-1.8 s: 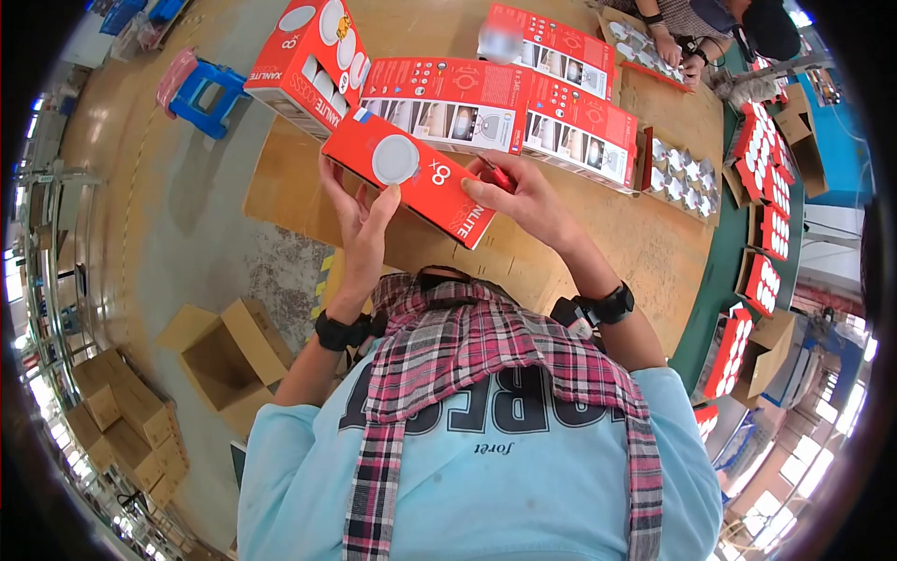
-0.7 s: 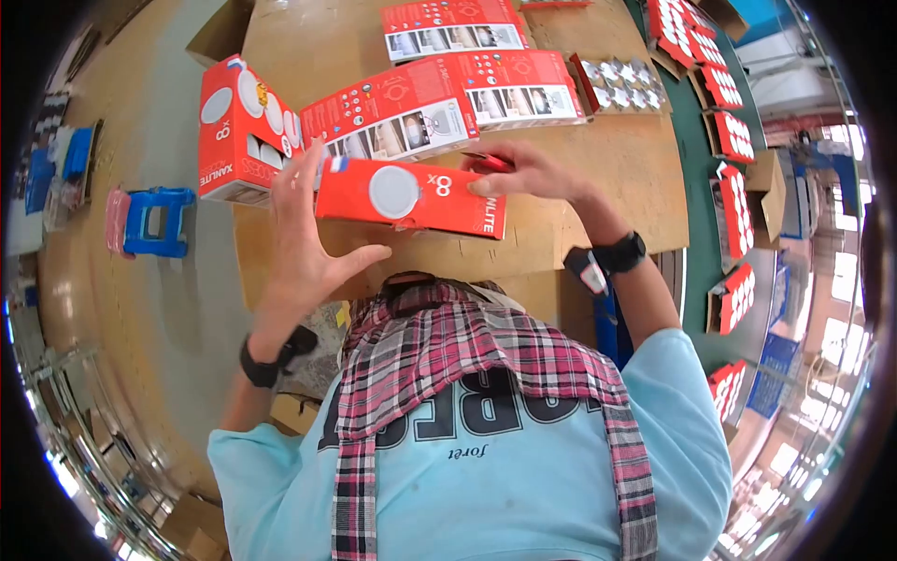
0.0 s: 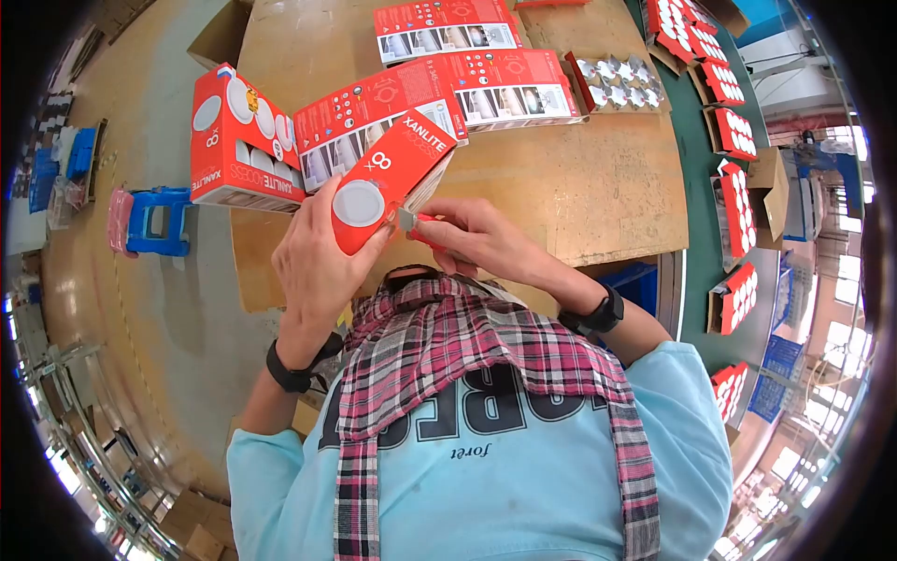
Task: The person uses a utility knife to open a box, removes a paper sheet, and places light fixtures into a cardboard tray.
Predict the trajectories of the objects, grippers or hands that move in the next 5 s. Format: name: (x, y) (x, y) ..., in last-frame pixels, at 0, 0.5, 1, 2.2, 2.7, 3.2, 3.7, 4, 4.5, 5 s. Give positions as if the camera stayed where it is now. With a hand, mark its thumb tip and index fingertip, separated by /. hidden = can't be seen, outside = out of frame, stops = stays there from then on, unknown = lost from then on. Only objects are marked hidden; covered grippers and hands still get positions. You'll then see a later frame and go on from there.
red utility knife: (423, 226) (424, 221) (444, 227) (435, 236) (496, 147) (465, 175) (467, 156) (474, 166) (447, 210) (466, 154)
red Xanlite box: (392, 180) (399, 182) (395, 182) (403, 191) (397, 200) (382, 227) (384, 211) (397, 218) (410, 235) (397, 242)
left hand: (382, 229)/(335, 177) (394, 230)/(345, 179) (391, 230)/(341, 183) (392, 240)/(347, 189) (368, 239)/(341, 178) (365, 239)/(276, 257) (380, 262)/(290, 240) (371, 249)/(332, 185) (376, 245)/(370, 206) (316, 159)/(303, 143)
right hand: (422, 227)/(417, 245) (423, 218)/(414, 238) (442, 219)/(437, 228) (429, 213)/(408, 232) (472, 155)/(480, 149) (442, 192)/(438, 180) (449, 164)/(451, 173) (448, 182)/(446, 170) (440, 268)/(435, 193) (443, 169)/(430, 162)

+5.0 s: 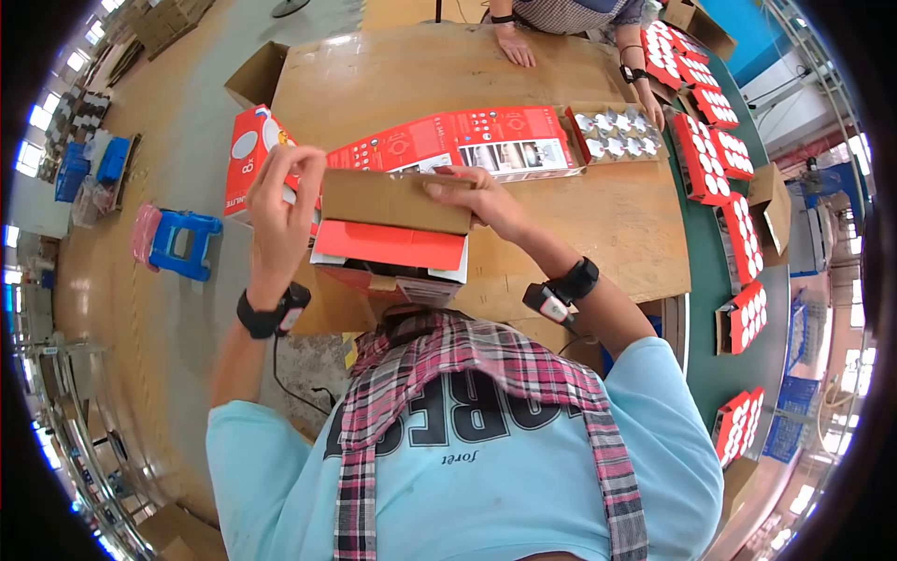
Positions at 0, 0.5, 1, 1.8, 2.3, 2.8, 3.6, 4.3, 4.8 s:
red utility knife: (451, 178) (449, 197) (507, 194) (502, 226) (517, 251) (594, 268) (698, 225) (688, 232) (670, 229)
red Xanlite box: (391, 252) (391, 269) (424, 256) (442, 252) (422, 277) (462, 301) (502, 270) stops
cardboard tray of light fixtures: hidden (386, 272) (419, 242) (448, 218) (476, 257) (553, 262) (645, 229) (682, 214) (682, 214)
white paper sheet: hidden hidden hidden hidden hidden (513, 282) (628, 236) (647, 223) (625, 227)
left hand: (327, 164)/(319, 153) (337, 242)/(315, 208) (380, 204)/(361, 176) (354, 153)/(365, 153) (423, 173)/(420, 189) (501, 208)/(478, 229) (542, 191)/(511, 204) (549, 189)/(515, 204) (550, 184)/(516, 199)
right hand: (430, 187)/(423, 187) (426, 209)/(421, 196) (469, 219)/(469, 197) (501, 217)/(491, 202) (503, 255)/(512, 246) (583, 268)/(590, 272) (696, 223)/(696, 223) (674, 222)/(676, 216) (656, 220)/(655, 218)

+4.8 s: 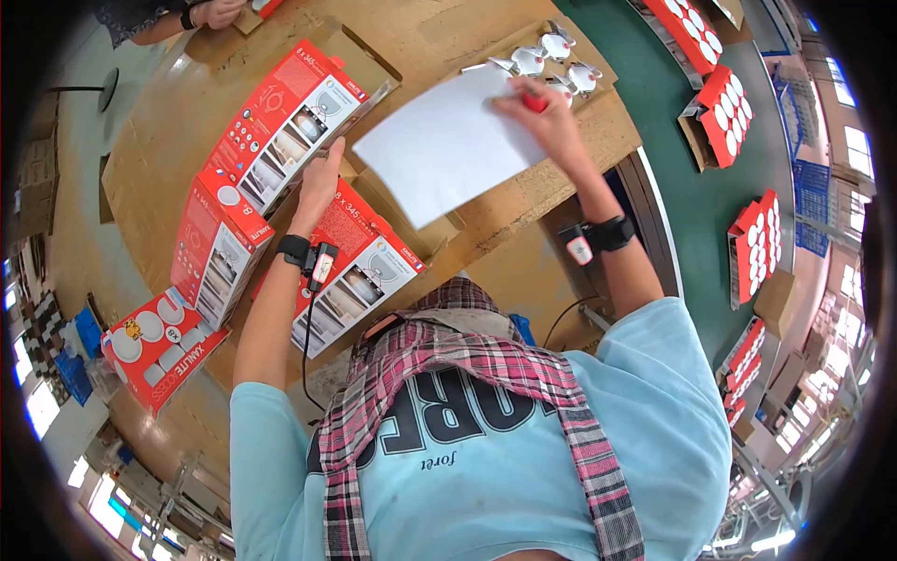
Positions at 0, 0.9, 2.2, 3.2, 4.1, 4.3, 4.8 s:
red utility knife: (533, 101) (556, 147) (487, 51) (371, 97) (283, 247) stops
red Xanlite box: (350, 266) (350, 244) (339, 250) (291, 162) (290, 137) stops
red Xanlite box: (217, 250) (217, 250) (217, 250) (222, 273) (241, 267) (235, 271) (233, 269)
red Xanlite box: (287, 126) (287, 126) (264, 91) (238, 86) stops
cardboard tray of light fixtures: (533, 77) (523, 93) outside stops
left hand: (341, 137)/(331, 167) (370, 178)/(346, 153) (260, 138)/(228, 118) (204, 233)/(188, 214) (129, 328)/(113, 278) (131, 355)/(112, 305) (142, 375)/(115, 325)
right hand: (499, 103)/(499, 96) (538, 135)/(549, 139) (458, 49)/(469, 63) (351, 106)/(363, 104) (259, 264)/(275, 246) stops

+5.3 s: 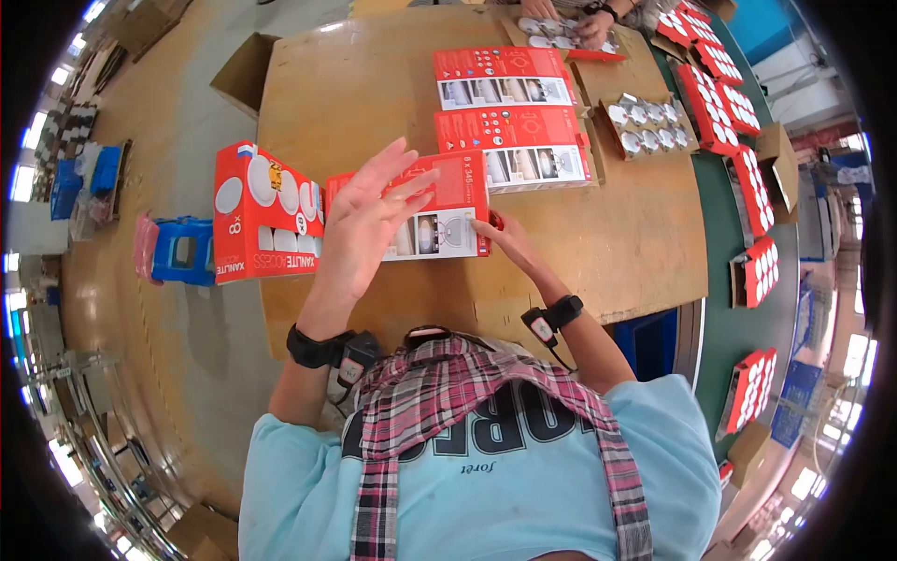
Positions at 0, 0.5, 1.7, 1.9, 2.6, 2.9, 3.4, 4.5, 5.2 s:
red utility knife: (495, 222) (489, 230) (450, 310) (454, 308) (465, 309) (463, 309) (466, 312) (531, 276) (508, 283)
red Xanlite box: (416, 208) (443, 247) (415, 267) (415, 268) (423, 272) (424, 276) (423, 276) (437, 291) (433, 304)
left hand: (400, 200)/(405, 143) (411, 189)/(411, 165) (423, 299)/(383, 234) (426, 300)/(389, 236) (437, 308)/(398, 246) (436, 307)/(395, 247) (427, 316)/(396, 253) (396, 321)/(424, 267) (422, 336)/(333, 285)
right hand: (474, 222)/(477, 224) (482, 263)/(482, 206) (451, 288)/(429, 293) (456, 287)/(434, 292) (462, 287)/(442, 297) (461, 283)/(441, 296) (459, 294)/(443, 307) (519, 296)/(505, 286) (471, 313)/(489, 281)

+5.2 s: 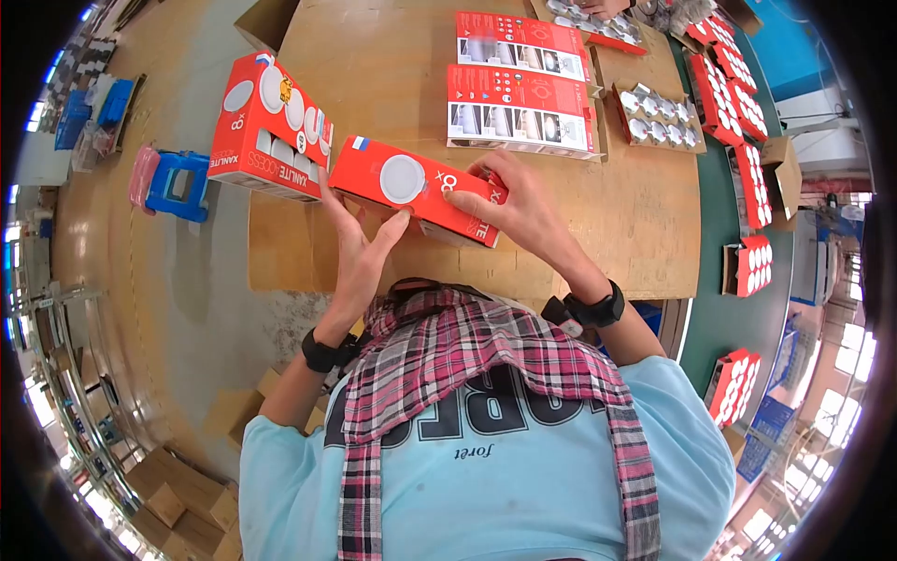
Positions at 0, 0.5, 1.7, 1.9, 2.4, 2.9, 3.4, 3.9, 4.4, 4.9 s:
red utility knife: (495, 181) (486, 185) (445, 143) (439, 145) (456, 143) (477, 171) (549, 153) (589, 217) (556, 252) (551, 233)
red Xanlite box: (418, 192) (418, 200) (421, 174) (417, 175) (427, 211) (431, 210) (449, 231) (468, 238) (447, 258) (442, 250)
cardboard tray of light fixtures: hidden hidden hidden hidden hidden hidden (447, 230) (513, 222) (503, 250) (495, 236)
left hand: (402, 215)/(324, 165) (401, 215)/(329, 168) (425, 190)/(346, 130) (430, 193)/(352, 134) (405, 224)/(363, 148) (378, 166)/(375, 126) (421, 175)/(407, 128) (509, 173)/(506, 151) (496, 209)/(489, 192) (485, 194)/(488, 171)
right hand: (454, 201)/(476, 182) (452, 212)/(475, 191) (434, 173)/(460, 138) (427, 176)/(454, 135) (430, 172)/(449, 155) (458, 181)/(470, 150) (522, 153)/(508, 162) (573, 209)/(558, 212) (546, 243)/(538, 248) (540, 227)/(529, 231)

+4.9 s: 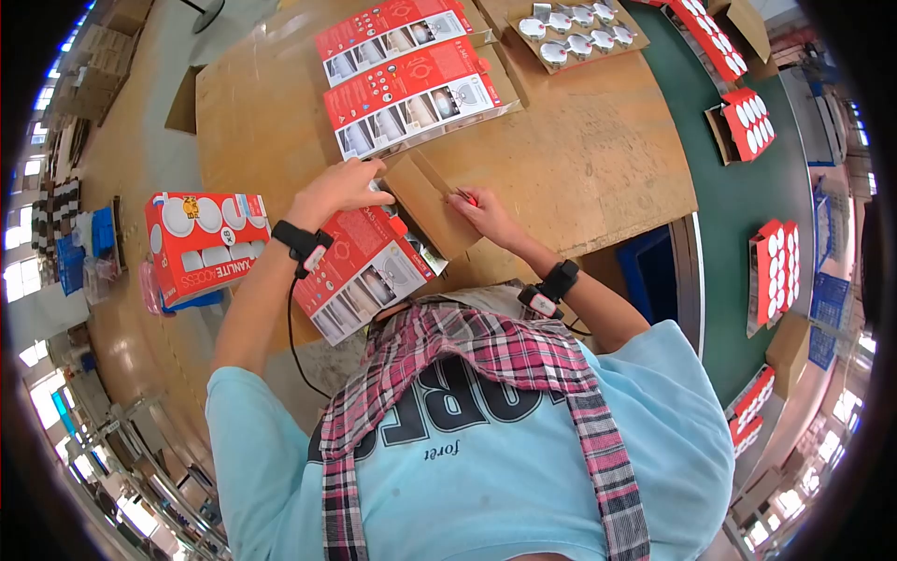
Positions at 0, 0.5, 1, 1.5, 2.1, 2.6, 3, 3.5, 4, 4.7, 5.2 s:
red utility knife: (468, 198) (467, 196) (471, 211) (449, 238) (447, 246) (459, 226) (478, 218) (629, 157) (675, 142) (666, 116) (687, 160)
red Xanlite box: (364, 266) (369, 259) (376, 268) (380, 271) (375, 271) (380, 273) (381, 266) (382, 271) (384, 264) (383, 255) (392, 248)
cardboard tray of light fixtures: (411, 229) (413, 214) (427, 225) (434, 224) (426, 227) (432, 220) (437, 216) (552, 140) (643, 106) (658, 71) (658, 71)
white paper sheet: hidden hidden hidden hidden hidden hidden hidden (548, 168) (613, 135) (619, 122) (605, 136)
left hand: (379, 197)/(378, 171) (394, 191)/(394, 159) (407, 199)/(405, 187) (401, 172)/(409, 163) (378, 169)/(390, 159) (384, 170)/(390, 159) (393, 184)/(391, 192) (397, 188)/(391, 196) (404, 188)/(396, 192) (414, 180)/(405, 186) (411, 160)/(404, 171)
right hand: (450, 199)/(447, 205) (451, 197)/(451, 199) (456, 211)/(456, 214) (449, 236)/(439, 226) (448, 251)/(437, 240) (455, 236)/(458, 232) (469, 226)/(475, 225) (622, 157)/(627, 159) (676, 139)/(679, 143) (650, 118)/(665, 115) (668, 144)/(665, 139)

